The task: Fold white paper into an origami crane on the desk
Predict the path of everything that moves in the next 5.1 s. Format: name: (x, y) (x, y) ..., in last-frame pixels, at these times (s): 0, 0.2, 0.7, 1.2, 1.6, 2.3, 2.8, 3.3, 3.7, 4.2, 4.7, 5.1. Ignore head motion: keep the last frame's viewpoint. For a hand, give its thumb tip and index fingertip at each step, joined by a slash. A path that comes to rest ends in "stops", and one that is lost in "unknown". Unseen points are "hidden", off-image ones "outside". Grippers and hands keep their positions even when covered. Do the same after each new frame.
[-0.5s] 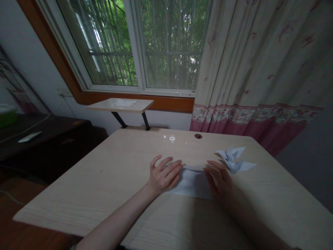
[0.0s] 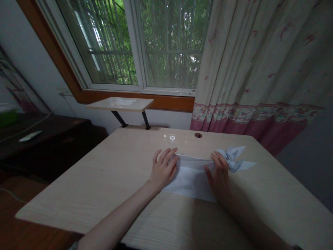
white origami paper sheet: (190, 175) (191, 174) (191, 172) (190, 171) (189, 170) (189, 170) (191, 174) (186, 178) (182, 176) (180, 178) (180, 178) (185, 178)
left hand: (176, 162)/(179, 159) (177, 164)/(180, 159) (186, 182)/(186, 163) stops
right hand: (207, 167)/(212, 155) (204, 167)/(211, 152) (203, 167)/(212, 152) (206, 166)/(211, 152) (209, 164)/(212, 152) (207, 165)/(210, 153) (211, 168)/(206, 160) (205, 176)/(196, 164) (199, 183)/(190, 167) (195, 187)/(187, 171) (191, 189)/(183, 181) (194, 180)/(188, 177)

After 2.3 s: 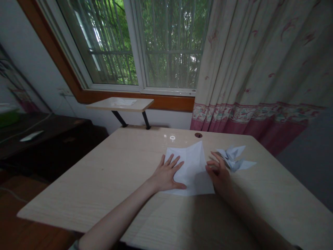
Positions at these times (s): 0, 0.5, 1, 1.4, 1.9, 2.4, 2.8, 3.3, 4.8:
white origami paper sheet: (189, 170) (191, 174) (186, 177) (182, 176) (180, 178) (180, 178) (185, 178) (188, 173) (189, 173)
right hand: (207, 165)/(210, 153) (211, 168)/(206, 159) (205, 175)/(196, 164) (199, 182)/(190, 166) (195, 186)/(187, 171) (191, 189)/(184, 181) (194, 179)/(189, 177) (196, 179)/(192, 167) (194, 185)/(190, 181)

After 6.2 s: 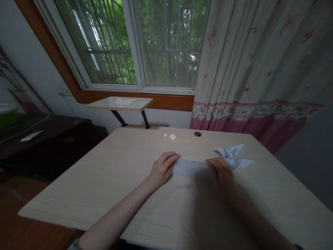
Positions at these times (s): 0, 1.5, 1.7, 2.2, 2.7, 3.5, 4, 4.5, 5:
left hand: (174, 162)/(180, 157) (178, 165)/(182, 161) (178, 165)/(182, 159) (172, 167)/(183, 158) (174, 163)/(175, 150) (177, 163)/(174, 147) (181, 171)/(176, 145) (181, 166)/(175, 153) (181, 164)/(179, 162)
right hand: (211, 166)/(204, 161) (207, 169)/(201, 161) (207, 171)/(201, 162) (211, 171)/(203, 159) (207, 165)/(204, 158) (200, 169)/(209, 150) unknown

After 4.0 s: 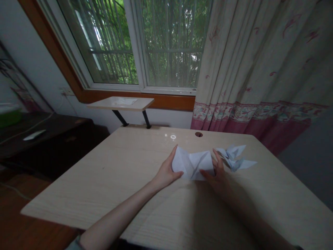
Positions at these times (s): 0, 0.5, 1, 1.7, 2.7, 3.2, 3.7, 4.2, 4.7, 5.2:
white origami paper sheet: (192, 165) (190, 164) (189, 170) (191, 173) (188, 166) (189, 165) (188, 166) (188, 177) (191, 170) (190, 172)
left hand: (182, 172)/(176, 145) (181, 166)/(176, 153) (182, 165)/(180, 163) (185, 171)/(187, 165) (182, 164)/(177, 151) (175, 162)/(179, 155) (177, 160)/(179, 155) (182, 164)/(181, 156) (179, 161)/(177, 157) (183, 166)/(185, 166)

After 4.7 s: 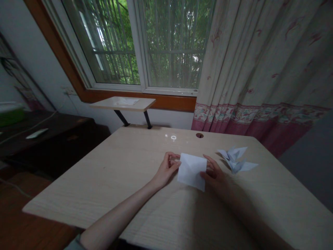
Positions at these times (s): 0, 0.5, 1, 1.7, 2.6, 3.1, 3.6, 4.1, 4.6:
left hand: (180, 162)/(178, 158) (184, 167)/(186, 167) (181, 182)/(190, 163) (183, 178)/(192, 163) (181, 171)/(189, 166) (182, 170)/(188, 167) (180, 176)/(188, 162) (192, 188)/(190, 160) (193, 190)/(191, 173)
right hand: (201, 172)/(203, 157) (206, 171)/(202, 160) (199, 176)/(199, 164) (203, 173)/(201, 167) (199, 179)/(191, 169) (196, 189)/(191, 173) (199, 180)/(193, 172) (202, 177)/(194, 171) (204, 170)/(201, 167)

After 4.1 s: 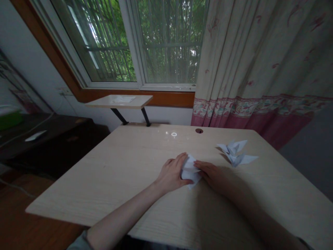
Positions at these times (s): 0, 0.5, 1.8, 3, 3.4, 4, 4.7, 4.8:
left hand: (193, 182)/(190, 156) (194, 184)/(191, 168) (192, 185)/(188, 159) (191, 185)/(191, 160) (192, 185)/(191, 160) (192, 184)/(192, 160) (192, 181)/(190, 157) (192, 181)/(190, 157)
right hand: (202, 171)/(194, 166) (204, 165)/(201, 161) (202, 166)/(196, 161) (199, 171)/(205, 154) (200, 169)/(204, 154) (203, 166)/(202, 163) (200, 169)/(194, 163) (199, 170)/(193, 163)

